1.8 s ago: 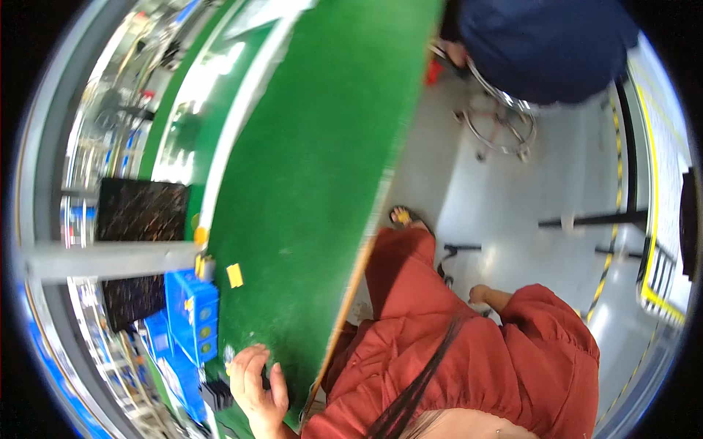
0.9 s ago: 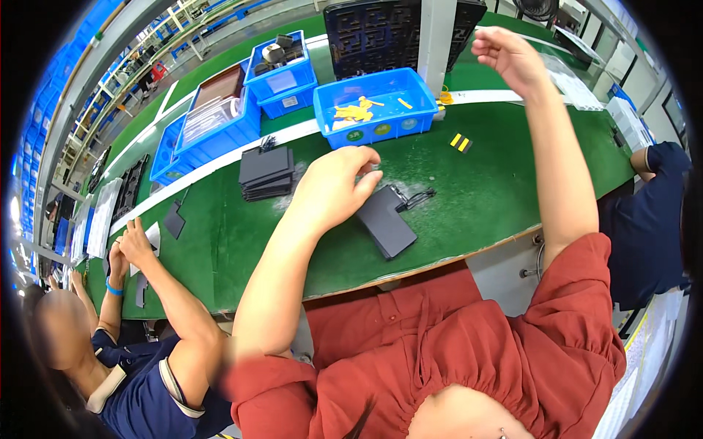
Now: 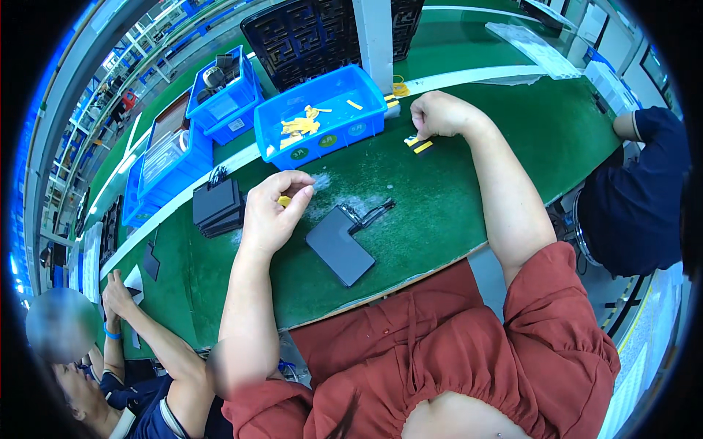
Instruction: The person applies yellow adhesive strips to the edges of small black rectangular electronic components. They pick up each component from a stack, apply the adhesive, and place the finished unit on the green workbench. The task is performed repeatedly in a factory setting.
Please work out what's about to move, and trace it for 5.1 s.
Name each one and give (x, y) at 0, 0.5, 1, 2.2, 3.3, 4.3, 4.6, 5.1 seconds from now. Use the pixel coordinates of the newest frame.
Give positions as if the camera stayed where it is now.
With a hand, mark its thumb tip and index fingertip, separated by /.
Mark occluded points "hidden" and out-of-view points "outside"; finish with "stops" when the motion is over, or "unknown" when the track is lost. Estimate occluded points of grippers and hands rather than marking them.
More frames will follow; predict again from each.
black L-shaped battery: (339, 245) (339, 245) (339, 245) (350, 249) (329, 211) (306, 202) (318, 199) (318, 197)
yellow-backed black adhesive strip: (423, 146) (278, 162) (309, 177) (309, 140) (308, 173) (287, 164) (300, 180) (291, 165)
yellow-backed black adhesive strip: (413, 140) (293, 158) (308, 165) (320, 126) (317, 159) (302, 170) (298, 173) (302, 156)
left hand: (308, 191)/(308, 182) (301, 176)/(294, 164) (305, 185)/(296, 172) (359, 242)/(361, 212) (313, 188)/(316, 173) (294, 179)/(293, 160) (308, 188)/(293, 158) (295, 179)/(297, 160)
right hand: (426, 139)/(426, 130) (296, 162)/(300, 160) (319, 170)/(311, 154) (328, 135)/(323, 122) (319, 168)/(317, 154) (322, 182)/(314, 176) (322, 182)/(316, 177) (325, 156)/(321, 147)

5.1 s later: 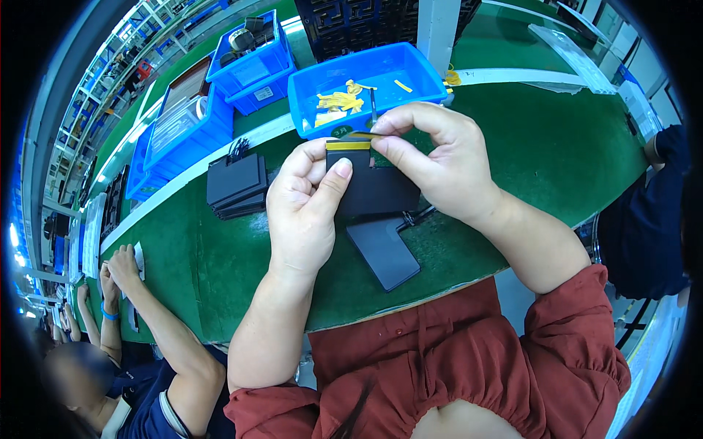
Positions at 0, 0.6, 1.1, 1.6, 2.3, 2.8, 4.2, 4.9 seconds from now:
black L-shaped battery: (371, 187) (372, 188) (373, 186) (374, 188) (362, 193) hidden (235, 173) (235, 173)
black L-shaped battery: (381, 249) (381, 249) (381, 249) (381, 249) (381, 249) (381, 249) (385, 235) (375, 205)
yellow-backed black adhesive strip: (348, 145) (348, 144) (348, 142) (348, 143) (349, 157) (351, 162) hidden hidden
yellow-backed black adhesive strip: (364, 135) (362, 135) (370, 128) (373, 121) (373, 150) (369, 145) (374, 140) (373, 157)
left hand: (344, 161)/(346, 138) (347, 163)/(348, 138) (348, 162)/(346, 136) (346, 162)/(347, 137) (337, 161)/(325, 140) (278, 150)/(256, 127) (393, 219)/(382, 173) (356, 168)/(358, 153)
right hand: (386, 139)/(381, 127) (387, 136)/(382, 126) (384, 134)/(380, 124) (383, 133)/(381, 123) (376, 162)/(380, 149) (369, 165)/(368, 159) (380, 136)/(373, 126) (373, 148)/(372, 139)

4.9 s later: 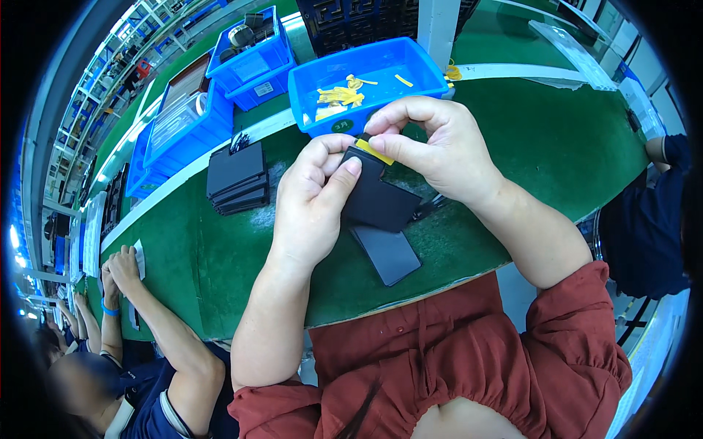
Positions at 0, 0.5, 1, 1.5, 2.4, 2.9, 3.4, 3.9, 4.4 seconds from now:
black L-shaped battery: (377, 198) (378, 200) (380, 201) (374, 189) (368, 188) (369, 176) (296, 160) (227, 197) (227, 197)
yellow-backed black adhesive strip: (373, 150) (372, 152) (362, 144) (352, 143) (357, 145) (346, 136) (350, 149) (351, 156) hidden
left hand: (356, 162)/(358, 147) (358, 167)/(360, 148) (363, 167)/(362, 147) (348, 157)/(344, 139) (357, 161)/(347, 124) (341, 151)/(337, 130) (262, 138)/(256, 128) (321, 160)/(311, 132) (311, 173)/(309, 160)
right hand: (374, 141)/(373, 132) (371, 144)/(371, 135) (374, 150)/(375, 139) (375, 146)/(380, 136) (372, 158)/(374, 149) (373, 135)/(373, 131) (372, 151)/(372, 148) (368, 154)/(362, 154) (431, 59)/(434, 60)

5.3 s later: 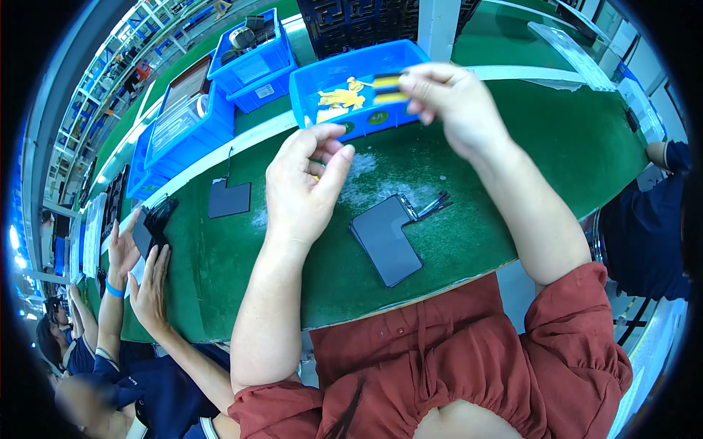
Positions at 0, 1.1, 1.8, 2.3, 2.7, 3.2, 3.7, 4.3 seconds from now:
black L-shaped battery: (384, 239) (399, 239) (381, 196) (385, 201) (373, 190) (365, 182) (371, 177) (376, 181)
yellow-backed black adhesive strip: (390, 95) (374, 125) (373, 149) (365, 149) (356, 144) (349, 139) stops
yellow-backed black adhesive strip: (388, 80) (380, 111) (375, 131) (387, 138) (385, 134) (381, 128) (377, 122) (370, 128)
left hand: (346, 153)/(339, 135) (408, 266)/(396, 186) (360, 163)/(356, 147) (363, 170)/(361, 151) (351, 157)/(347, 142) (346, 154)/(341, 135) (345, 152)/(346, 130) (346, 153)/(349, 134)
right hand: (403, 80)/(398, 81) (383, 118)/(376, 106) (384, 138)/(376, 124) (377, 149)/(376, 132) (384, 147)/(381, 139) (378, 155)/(377, 149) (391, 134)/(388, 122) (386, 136)/(383, 127)

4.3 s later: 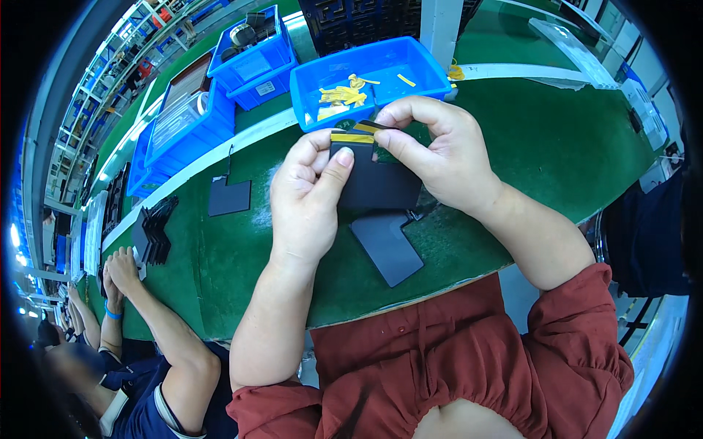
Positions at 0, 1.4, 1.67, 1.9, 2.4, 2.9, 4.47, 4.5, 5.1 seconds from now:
black L-shaped battery: (376, 180) (231, 193) stops
black L-shaped battery: (386, 246) (386, 246) (386, 246) (386, 246) (386, 246) (400, 230) (381, 188) (381, 188) (370, 176)
yellow-backed black adhesive strip: (351, 137) (358, 154) (358, 159) (362, 167) hidden hidden hidden hidden hidden
yellow-backed black adhesive strip: (370, 126) (374, 142) (369, 145) (367, 156) (376, 137) (374, 131) (356, 143) (357, 142) (353, 138)
left hand: (346, 151)/(349, 132) (202, 155)/(195, 153) (344, 162)/(342, 144) (350, 165)/(349, 144) (320, 170)/(309, 147) (409, 227)/(395, 176) (355, 162)/(352, 139) (356, 163)/(352, 141) (349, 156)/(339, 132)
right hand: (387, 134)/(384, 125) (377, 156)/(375, 145) (374, 161)/(366, 156) (375, 163)/(366, 153) (384, 131)/(379, 123) (387, 131)/(379, 121) (379, 143)/(384, 132) (379, 144)/(384, 132) (380, 148)/(380, 142)

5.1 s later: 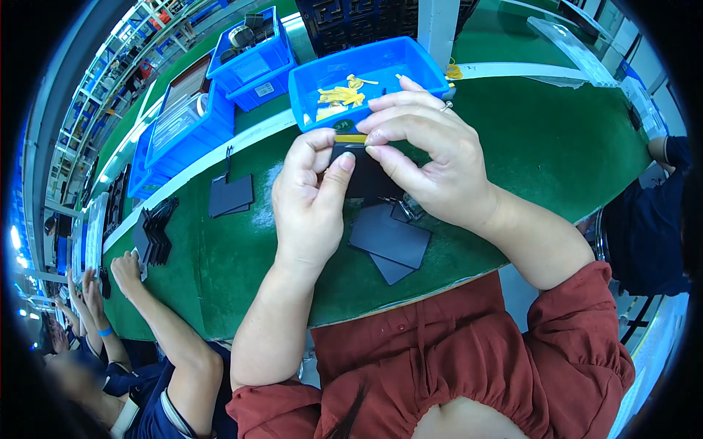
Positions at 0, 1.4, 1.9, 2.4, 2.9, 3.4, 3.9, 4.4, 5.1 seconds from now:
black L-shaped battery: (368, 176) (371, 173) (229, 185) (232, 192) stops
black L-shaped battery: (389, 235) (389, 235) (389, 235) (389, 235) (389, 235) (403, 246) (383, 240) (383, 240) (374, 195)
yellow-backed black adhesive strip: (350, 138) (354, 138) (355, 152) (364, 170) hidden hidden hidden hidden hidden
pair of yellow-backed black adhesive strips: hidden hidden hidden hidden (450, 78) (451, 66) (365, 138) (376, 113) (368, 142)
left hand: (347, 156)/(337, 132) (355, 158)/(345, 134) (201, 157)/(196, 151) (344, 165)/(346, 152) (351, 176)/(328, 155) (415, 262)/(395, 181) (348, 155)/(337, 136) (320, 174)/(312, 153) (352, 160)/(351, 149)
right hand: (378, 148)/(377, 142) (376, 139)/(380, 133) (375, 152)/(374, 151) (370, 160)/(364, 160) (449, 65)/(458, 62) (446, 58)/(453, 62) (371, 134)/(365, 128) (381, 115)/(373, 107) (378, 142)/(371, 125)

